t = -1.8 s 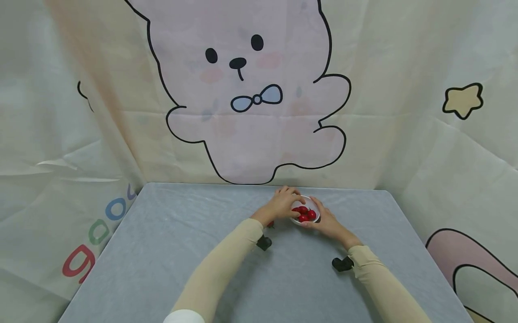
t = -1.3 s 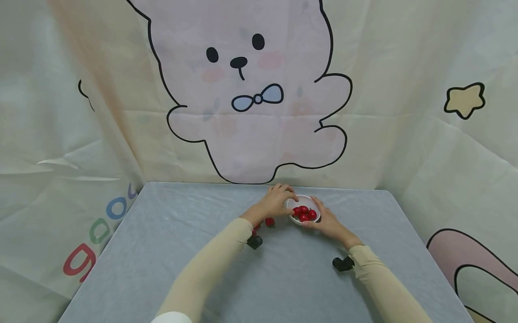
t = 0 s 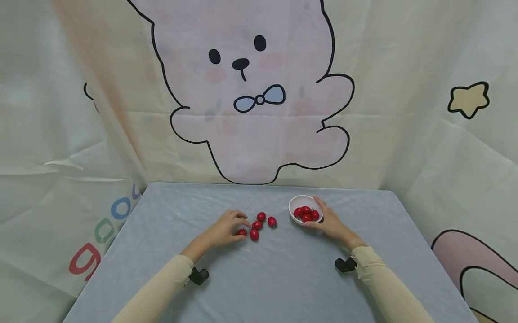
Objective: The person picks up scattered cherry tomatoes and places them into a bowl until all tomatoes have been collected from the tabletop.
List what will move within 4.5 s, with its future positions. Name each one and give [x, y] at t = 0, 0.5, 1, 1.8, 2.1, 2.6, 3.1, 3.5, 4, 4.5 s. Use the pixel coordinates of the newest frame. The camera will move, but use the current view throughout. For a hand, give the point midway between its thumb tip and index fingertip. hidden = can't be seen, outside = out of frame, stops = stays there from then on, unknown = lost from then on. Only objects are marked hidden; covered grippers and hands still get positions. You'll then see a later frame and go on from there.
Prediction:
red cherry tomato: [241, 233] [238, 233] [237, 231] [239, 232] [239, 232] [241, 222] [253, 218] [276, 209] [297, 201] [300, 197]
left hand: [251, 234] [245, 234] [242, 234] [244, 235] [244, 234] [246, 226] [259, 220] [282, 212] [302, 204] [306, 199]

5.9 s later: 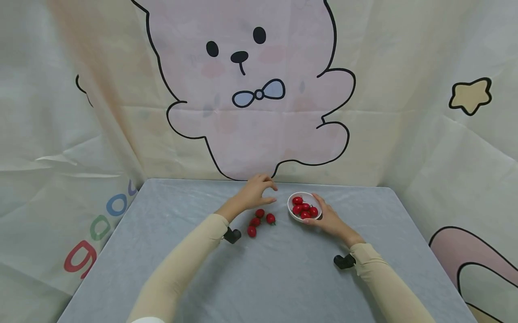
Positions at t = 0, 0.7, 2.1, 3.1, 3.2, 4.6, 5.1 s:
red cherry tomato: [252, 231] [252, 231] [251, 233] [253, 224] [253, 222] [293, 206] [298, 206]
left hand: [280, 197] [259, 227] [258, 236] [259, 228] [260, 226] [301, 209] [307, 210]

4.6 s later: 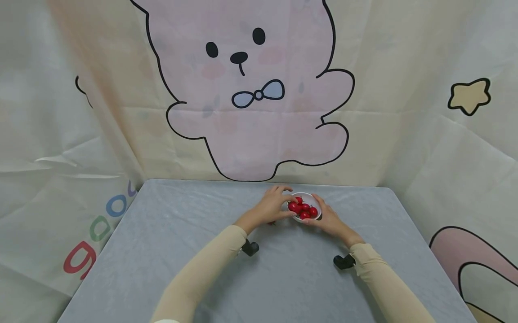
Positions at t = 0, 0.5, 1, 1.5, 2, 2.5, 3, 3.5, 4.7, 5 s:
left hand: [301, 210] [307, 210] [305, 209] [294, 205] [271, 210] [263, 213] [261, 209] [262, 211] [261, 210] [263, 205]

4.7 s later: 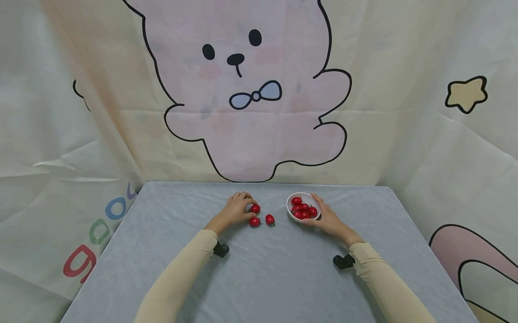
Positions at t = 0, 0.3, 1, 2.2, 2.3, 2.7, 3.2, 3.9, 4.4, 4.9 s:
red cherry tomato: [256, 209] [258, 204] [278, 199] [297, 200] [297, 201] hidden hidden hidden hidden hidden
left hand: [260, 211] [262, 206] [283, 201] [306, 205] [306, 205] [301, 204] [282, 207] [263, 220] [260, 224] [261, 225]

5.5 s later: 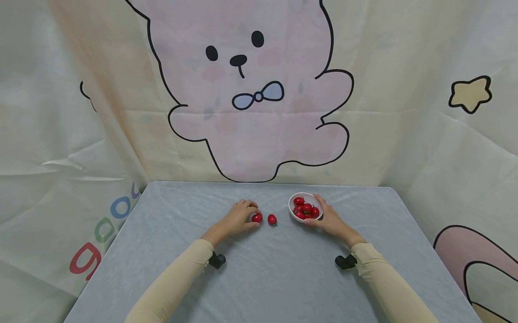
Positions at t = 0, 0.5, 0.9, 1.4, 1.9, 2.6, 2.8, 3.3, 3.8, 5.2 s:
red cherry tomato: [257, 218] [264, 209] [278, 205] [293, 202] stops
left hand: [264, 221] [271, 212] [285, 208] [299, 205] [299, 205] [285, 208] [282, 214] [278, 223] stops

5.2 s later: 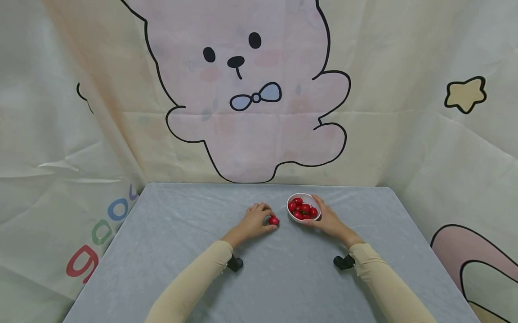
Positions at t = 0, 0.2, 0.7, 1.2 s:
red cherry tomato: [274, 222] [275, 221] [280, 207] [300, 199]
left hand: [280, 224] [280, 224] [287, 211] [306, 200]

